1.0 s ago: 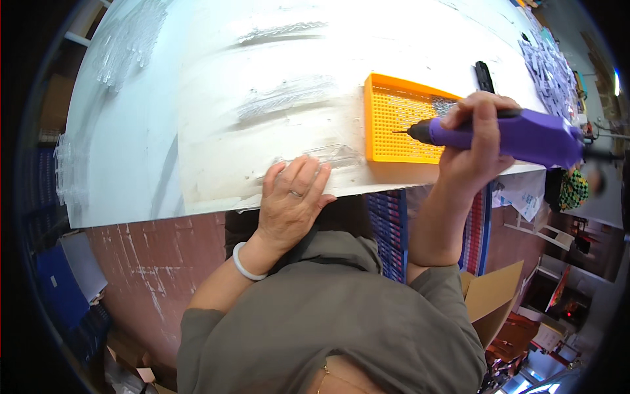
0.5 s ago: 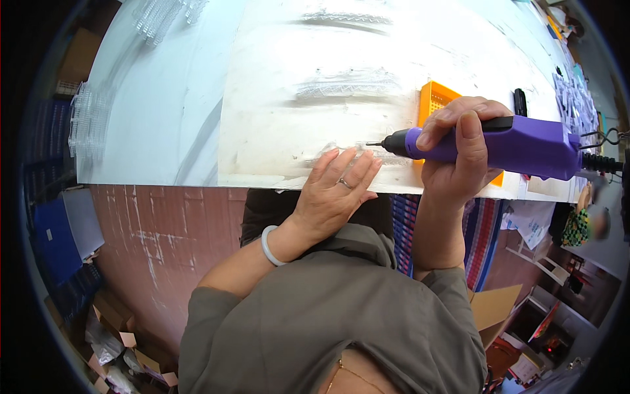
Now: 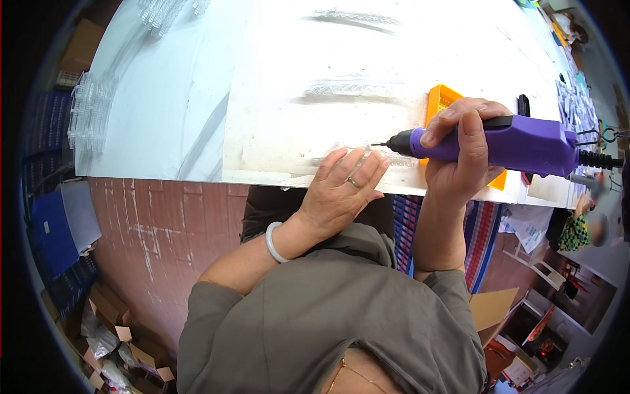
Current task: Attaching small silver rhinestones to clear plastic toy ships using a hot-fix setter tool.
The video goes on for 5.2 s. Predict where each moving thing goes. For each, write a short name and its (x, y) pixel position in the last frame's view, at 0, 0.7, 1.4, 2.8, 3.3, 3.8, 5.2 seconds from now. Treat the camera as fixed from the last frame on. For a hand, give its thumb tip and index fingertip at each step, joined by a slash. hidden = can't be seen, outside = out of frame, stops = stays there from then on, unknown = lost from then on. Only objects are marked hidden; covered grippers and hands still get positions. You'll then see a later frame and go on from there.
purple electric setter tool: (492, 143) (492, 147) (492, 161) (498, 161) (489, 157) (476, 139) (536, 151)
left hand: (377, 196)/(386, 164) (377, 196)/(386, 163) (376, 197)/(385, 163) (361, 185)/(368, 164) stops
right hand: (466, 116)/(483, 110) (468, 120)/(482, 112) (456, 134)/(478, 127) (452, 134)/(466, 126) (440, 126)/(448, 124) (408, 118)/(429, 106) (525, 121)/(525, 122)

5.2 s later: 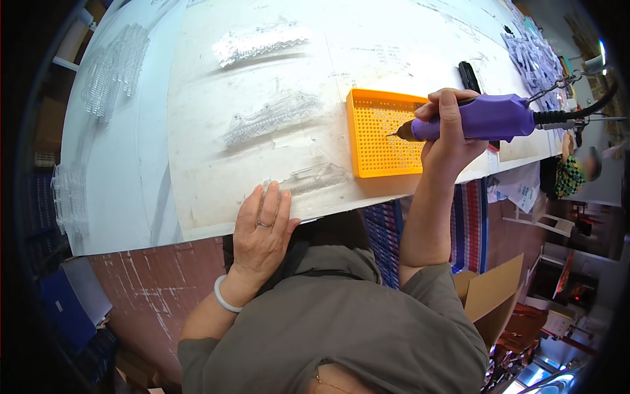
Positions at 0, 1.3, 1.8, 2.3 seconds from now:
purple electric setter tool: (471, 120) (319, 177) (299, 166) (279, 171)
right hand: (446, 92)/(448, 92) (262, 169)/(280, 142) (246, 162)/(254, 140) (223, 180)/(228, 160)

